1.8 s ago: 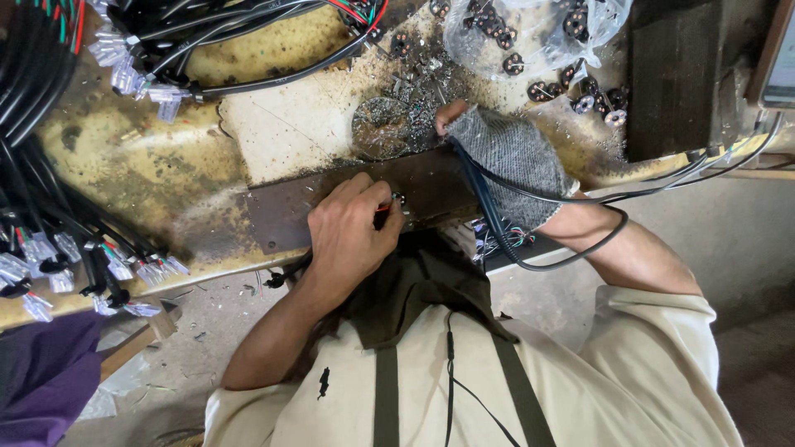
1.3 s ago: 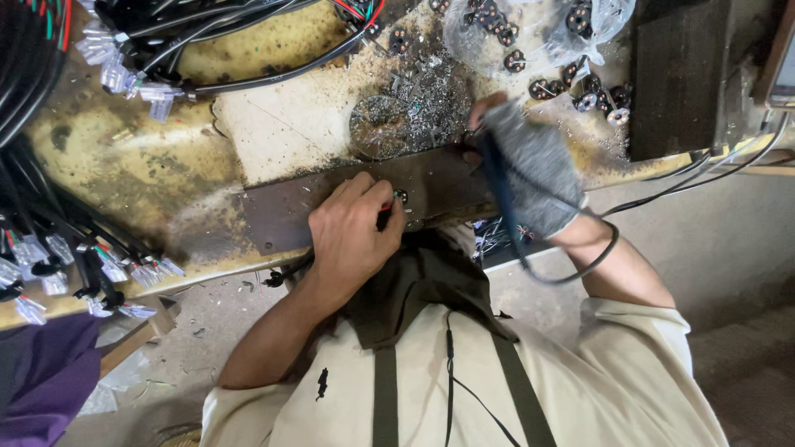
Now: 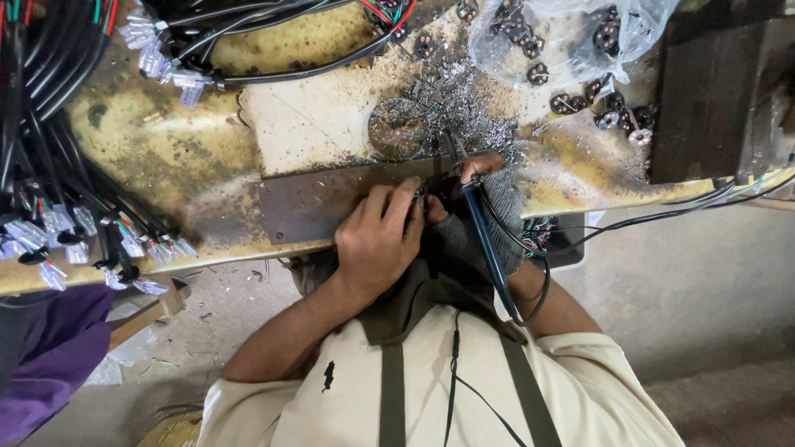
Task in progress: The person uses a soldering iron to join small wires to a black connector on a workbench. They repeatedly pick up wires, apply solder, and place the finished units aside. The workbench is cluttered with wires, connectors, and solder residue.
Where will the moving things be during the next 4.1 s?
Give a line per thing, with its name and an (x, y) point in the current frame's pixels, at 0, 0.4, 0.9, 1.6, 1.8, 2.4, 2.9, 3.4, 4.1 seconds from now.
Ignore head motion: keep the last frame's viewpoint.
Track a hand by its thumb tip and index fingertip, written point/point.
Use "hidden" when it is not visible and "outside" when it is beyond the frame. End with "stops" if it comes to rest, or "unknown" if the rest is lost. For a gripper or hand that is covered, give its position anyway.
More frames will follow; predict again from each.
blue soldering iron: (481, 226) (475, 228) (483, 222) (482, 227) (484, 227) (504, 220) (492, 226) (491, 229) (466, 236)
black cable with colored wires: hidden hidden hidden hidden hidden (418, 217) (384, 227) (384, 217) (382, 174)
small round black connector: hidden hidden (432, 185) (429, 185) (431, 185) hidden hidden hidden (435, 201)
left hand: (417, 205)/(413, 184) (408, 205)/(393, 185) (301, 54)/outside (45, 164)/(51, 168) (3, 125)/(57, 142) (422, 220)/(416, 232) (410, 217)/(407, 208) (410, 207)/(398, 203) (400, 166)/(386, 169)
right hand: (430, 198)/(466, 176) (432, 199)/(467, 178) (435, 190)/(472, 177) (434, 191)/(469, 182) (436, 195)/(469, 182) (446, 199)/(482, 180) (430, 212)/(443, 200) (431, 204)/(467, 192) (423, 211)/(455, 195)

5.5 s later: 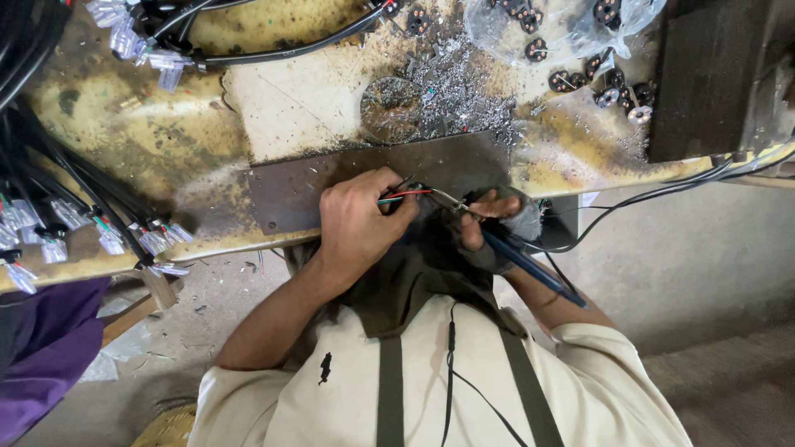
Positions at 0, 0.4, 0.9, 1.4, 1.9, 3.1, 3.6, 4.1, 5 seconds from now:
blue soldering iron: (507, 250) (515, 253) (498, 263) (492, 266) (513, 220) (488, 205) (491, 211) (489, 208) (452, 224)
left hand: (409, 194)/(395, 192) (409, 194)/(397, 190) (410, 193)/(398, 191) (409, 196)/(396, 192) (411, 193)/(395, 192) (406, 196)/(405, 175) (410, 185)/(407, 176) (408, 180)/(403, 179) (407, 189)/(404, 188)
right hand: (471, 206)/(491, 198) (477, 221)/(494, 202) (464, 224)/(477, 222) (461, 225)/(472, 224) (463, 200)/(479, 178) (420, 196)/(452, 167) (425, 183)/(430, 185) (421, 186)/(432, 183) (419, 201)/(434, 193)

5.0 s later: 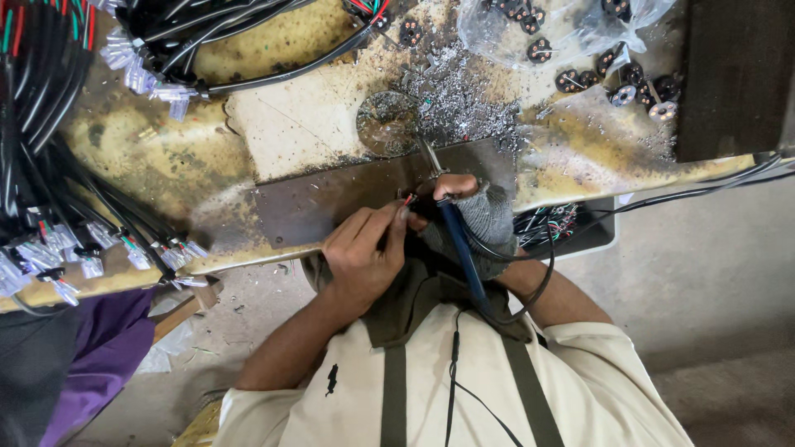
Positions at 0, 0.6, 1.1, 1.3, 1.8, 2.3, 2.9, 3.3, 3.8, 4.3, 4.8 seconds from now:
blue soldering iron: (457, 238) (465, 234) (486, 278) (500, 269) (512, 262) (499, 271) (508, 257) (475, 266) (552, 118) (505, 215) (492, 217)
right hand: (423, 216)/(438, 207) (419, 217)/(430, 206) (448, 234)/(468, 220) (457, 236)/(471, 228) (471, 229)/(486, 216) (461, 241)/(470, 236) (462, 237)/(474, 227) (445, 232)/(459, 222) (554, 42)/(552, 25) (472, 182)/(484, 180) (476, 179)/(457, 155)

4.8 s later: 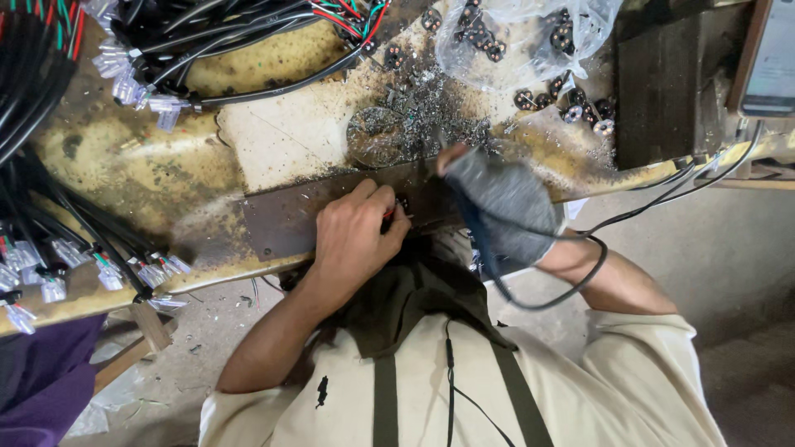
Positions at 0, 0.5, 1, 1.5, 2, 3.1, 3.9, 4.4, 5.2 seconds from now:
blue soldering iron: (473, 223) (477, 222) (467, 218) (465, 223) (469, 234) (475, 226) (459, 235) (486, 235) (498, 254)
black cable with colored wires: (388, 220) (393, 216) (356, 227) hidden hidden hidden hidden hidden hidden
black cable with colored wires: hidden hidden hidden hidden hidden (362, 209) (358, 169) (376, 215) (386, 205)
left hand: (400, 214)/(384, 213) (403, 210)/(388, 208) (381, 224)/(368, 204) (86, 188)/(44, 200) (29, 193)/(21, 202) (378, 205)/(372, 194) (371, 166)/(363, 159) (399, 208)/(391, 200) (408, 201)/(395, 198)
right hand: (457, 191)/(440, 169) (421, 200)/(459, 172) (419, 199)/(449, 173) (411, 196)/(445, 175) (413, 198)/(435, 184) (418, 205)/(449, 179) (411, 211)/(436, 189) (438, 210)/(465, 184) (454, 230)/(470, 221)

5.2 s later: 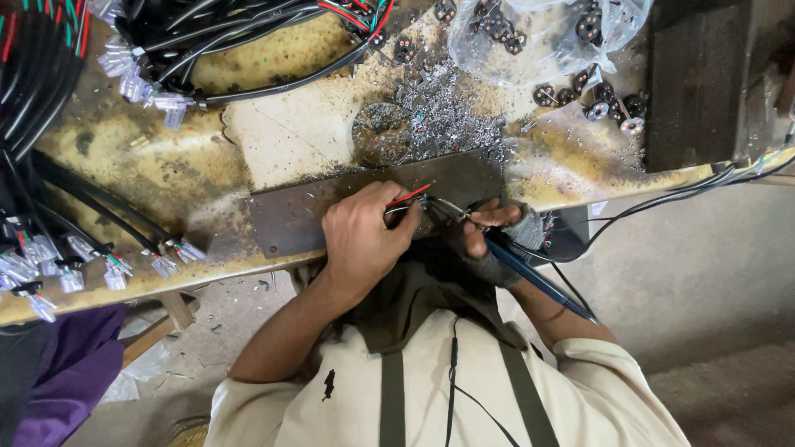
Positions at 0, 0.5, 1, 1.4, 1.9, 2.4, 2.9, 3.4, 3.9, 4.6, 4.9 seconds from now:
blue soldering iron: (509, 257) (515, 261) (499, 274) (501, 269) (514, 258) (510, 266) (506, 270) (476, 259) (466, 258) (485, 239) (497, 236)
black cable with colored wires: (393, 206) (392, 205) (391, 204) (392, 204) (393, 203) (394, 204) (396, 202) (396, 201) (396, 202) (385, 216) (384, 222)
right hand: (465, 230)/(481, 222) (468, 223)/(485, 215) (462, 242)/(476, 234) (461, 232)/(478, 227) (470, 226)/(483, 212) (476, 229)/(482, 221) (476, 228)/(490, 221) (443, 231)/(451, 225) (453, 245)/(434, 233) (431, 204)/(455, 180) (431, 202)/(468, 187)

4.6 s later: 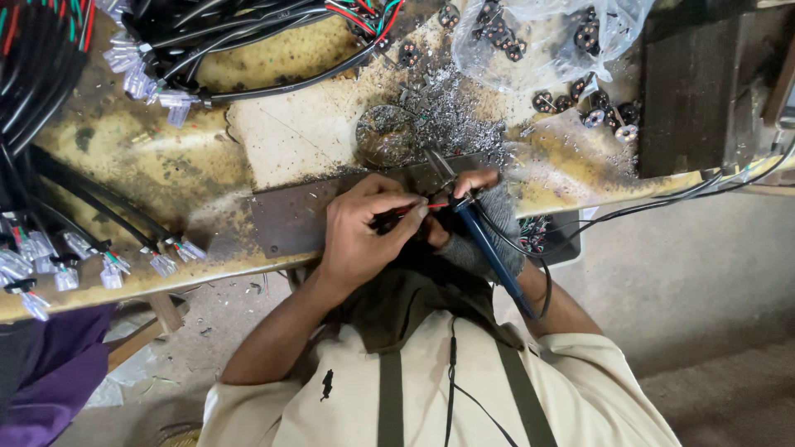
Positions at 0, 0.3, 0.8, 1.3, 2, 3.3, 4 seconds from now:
blue soldering iron: (483, 242) (496, 239) (492, 233) (492, 234) (462, 247) (483, 279) (486, 279)
black cable with colored wires: (386, 219) (386, 224) (385, 225) (375, 185) (395, 220) (390, 227) (388, 226)
small round black connector: hidden hidden hidden (406, 174) (415, 205) (411, 213) (409, 212)
left hand: (420, 211)/(419, 196) (414, 208)/(409, 199) (412, 210)/(407, 204) (389, 165)/(377, 175) (401, 216)/(400, 213) (407, 216)/(393, 219) (407, 218)/(393, 220)
right hand: (430, 207)/(454, 184) (431, 205)/(467, 191) (421, 209)/(432, 201) (427, 200)/(460, 182) (419, 222)/(439, 204) (449, 243)/(464, 238) (453, 234)/(460, 237)

